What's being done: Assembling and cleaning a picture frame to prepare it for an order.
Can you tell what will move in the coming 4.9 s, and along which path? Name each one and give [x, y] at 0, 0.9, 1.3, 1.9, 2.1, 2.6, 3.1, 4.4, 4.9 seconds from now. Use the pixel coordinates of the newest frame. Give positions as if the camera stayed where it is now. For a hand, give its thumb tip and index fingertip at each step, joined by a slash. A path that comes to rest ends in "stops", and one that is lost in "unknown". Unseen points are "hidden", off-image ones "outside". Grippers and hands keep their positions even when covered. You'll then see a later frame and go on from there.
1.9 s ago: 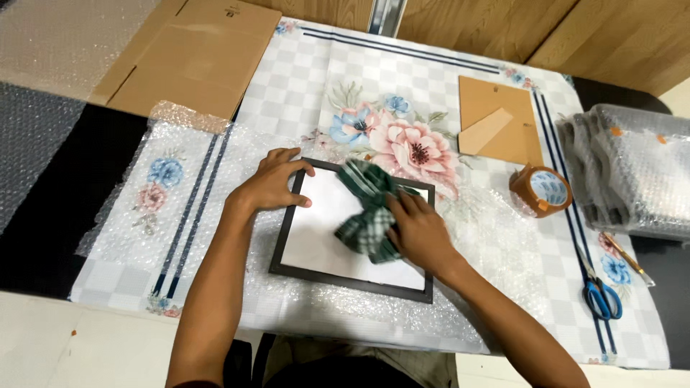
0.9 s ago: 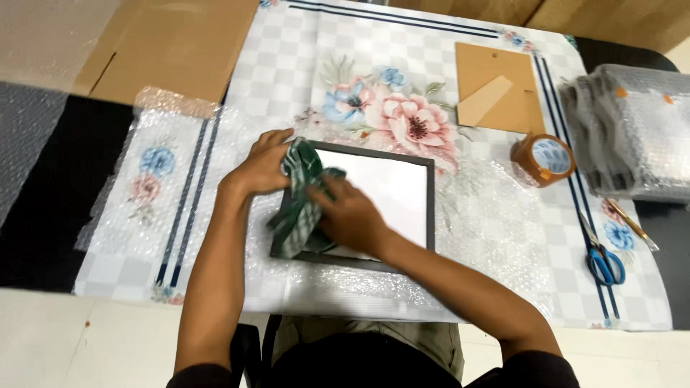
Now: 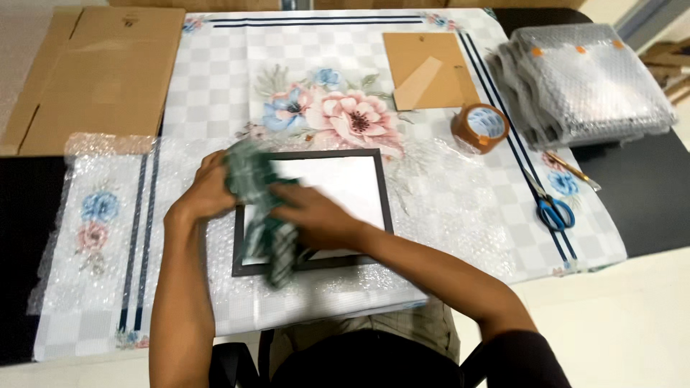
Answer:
green plaid cloth: [262, 210] [255, 177] [240, 243] [406, 154] [424, 164] [424, 164] [424, 164] [334, 149] [294, 123]
brown backing board with stand: [429, 70] [429, 70] [429, 70] [429, 70] [429, 70] [426, 67] [419, 66] [369, 90] [356, 80]
left hand: [256, 203]/[252, 164] [244, 186]/[250, 169] [259, 190]/[251, 166] [257, 191]/[249, 166] [292, 158]/[281, 138] [398, 103]/[391, 88] [384, 97]/[378, 72] [345, 166]/[339, 138] [328, 174]/[333, 153]
right hand: [289, 226]/[262, 208] [273, 190]/[263, 161] [281, 260]/[258, 239] [425, 181]/[434, 155] [409, 187]/[425, 131] [455, 85]/[463, 87] [459, 87]/[464, 81] [347, 188]/[334, 141] [295, 172]/[278, 134]

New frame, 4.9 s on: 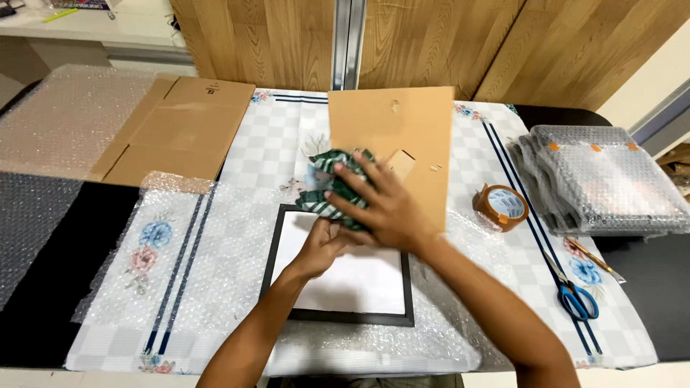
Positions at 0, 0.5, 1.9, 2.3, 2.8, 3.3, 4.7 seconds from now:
green plaid cloth: [336, 190] [357, 200] [382, 151] [387, 167] [459, 118] [479, 212] [503, 246]
brown backing board with stand: [391, 160] [364, 142] [391, 178] [358, 149] [387, 183] [361, 157] [357, 239]
left hand: [358, 236]/[365, 218] [349, 220]/[340, 192] [349, 222]/[358, 216] [312, 208]/[338, 202] [347, 234]/[346, 251] [327, 215]/[344, 218] [281, 218]/[280, 204]
right hand: [333, 231]/[324, 198] [368, 204]/[378, 186] [402, 160]/[399, 146] [396, 183]/[400, 162] [448, 150]/[476, 112] [463, 223]/[492, 206] [411, 273]/[415, 265]

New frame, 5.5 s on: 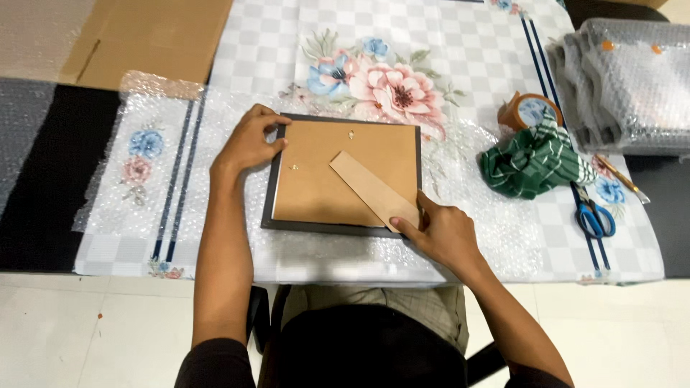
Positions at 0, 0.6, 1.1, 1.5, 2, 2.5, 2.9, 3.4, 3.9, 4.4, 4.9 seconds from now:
left hand: [285, 144]/[290, 124] [361, 194]/[364, 153] [364, 196]/[366, 152] [365, 194]/[367, 152] [361, 191]/[364, 152] [357, 182]/[350, 139] [355, 172]/[346, 136] [365, 179]/[346, 139] [367, 177]/[345, 140] [292, 134]/[291, 124] [273, 149]/[265, 147]
right hand: [395, 223]/[418, 197] [393, 236]/[406, 198] [382, 235]/[381, 209] [359, 224]/[361, 223] [366, 216]/[364, 196] [355, 182]/[359, 162] [358, 135]/[350, 133] [422, 171]/[411, 157] [407, 189]/[405, 166] [308, 165]/[283, 163] [398, 167]/[408, 142]

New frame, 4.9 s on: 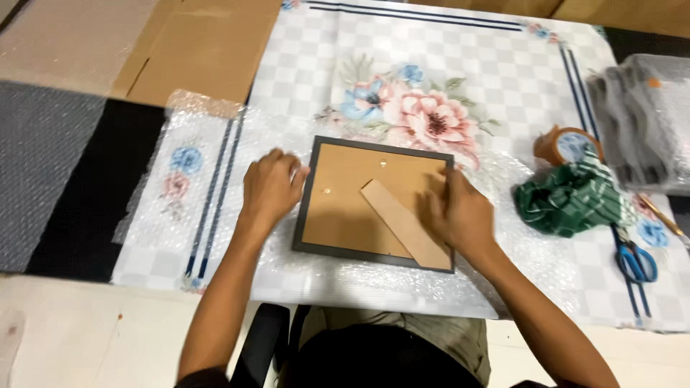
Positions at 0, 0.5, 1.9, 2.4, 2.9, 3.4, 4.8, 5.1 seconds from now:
black picture frame: [376, 204] [378, 206] [402, 170] [399, 187] [384, 203] [377, 210] stops
left hand: [305, 173]/[297, 170] [315, 179]/[305, 173] [323, 157]/[315, 158] [323, 186]/[304, 180] [317, 199]/[313, 199] [319, 206]/[309, 209] [313, 164]/[310, 148] [312, 169]/[318, 145]
right hand: [429, 198]/[441, 174] [417, 237]/[459, 198] [452, 165]/[490, 150] [483, 183]/[509, 148] [450, 169]/[453, 162] [415, 154]/[420, 138] [331, 136]/[333, 146] [327, 139]/[336, 147]

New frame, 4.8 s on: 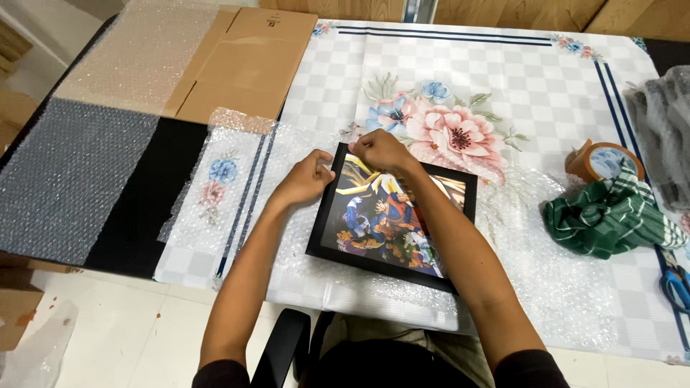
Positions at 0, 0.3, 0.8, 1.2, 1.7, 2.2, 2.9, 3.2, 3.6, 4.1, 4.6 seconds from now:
green plaid cloth: [609, 214] [609, 214] [609, 214] [636, 218] [678, 235] [678, 229] [672, 233] [676, 217] [342, 207] [291, 194] [332, 185]
left hand: [333, 176]/[331, 161] [331, 181]/[338, 158] [335, 183]/[342, 161] [372, 177]/[369, 150] [440, 180]/[439, 168] [443, 178]/[439, 171] [441, 181]/[446, 165] [414, 203]/[418, 185] [378, 251]/[336, 222] [391, 273]/[323, 219] [390, 276]/[325, 218]
right hand: [351, 150]/[354, 159] [347, 153]/[356, 160] [371, 178]/[381, 173] [538, 210]/[546, 188] [607, 234]/[612, 219] [626, 236]/[618, 224] [601, 260]/[637, 258] [676, 219]/outside [365, 218]/[367, 187] [331, 227]/[319, 201] [358, 196]/[364, 187]

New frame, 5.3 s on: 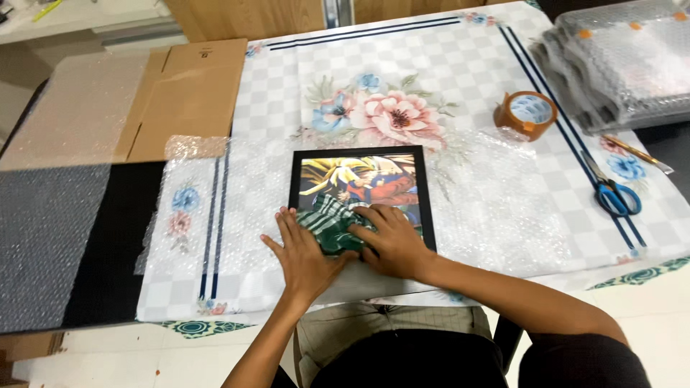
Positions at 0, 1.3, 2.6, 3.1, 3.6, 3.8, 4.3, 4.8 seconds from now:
green plaid cloth: [334, 224] [355, 228] [344, 237] [389, 139] [388, 99] [392, 103] stops
clear bubble wrap sheet: [350, 210] [350, 210] [350, 210] [350, 210] [350, 210] [350, 210] [350, 210] [333, 215]
left hand: [356, 257]/[296, 215] [351, 252]/[301, 204] [340, 255]/[298, 212] [350, 259]/[301, 215] [351, 258]/[297, 215] [351, 258]/[296, 213] [417, 252]/[391, 202] [446, 237]/[428, 215]
right hand: [364, 247]/[347, 227] [387, 249]/[375, 226] [369, 258]/[359, 240] [398, 166]/[408, 144] [383, 145]/[400, 110] [386, 193]/[399, 167] [518, 206]/[549, 199] [521, 208]/[533, 197]

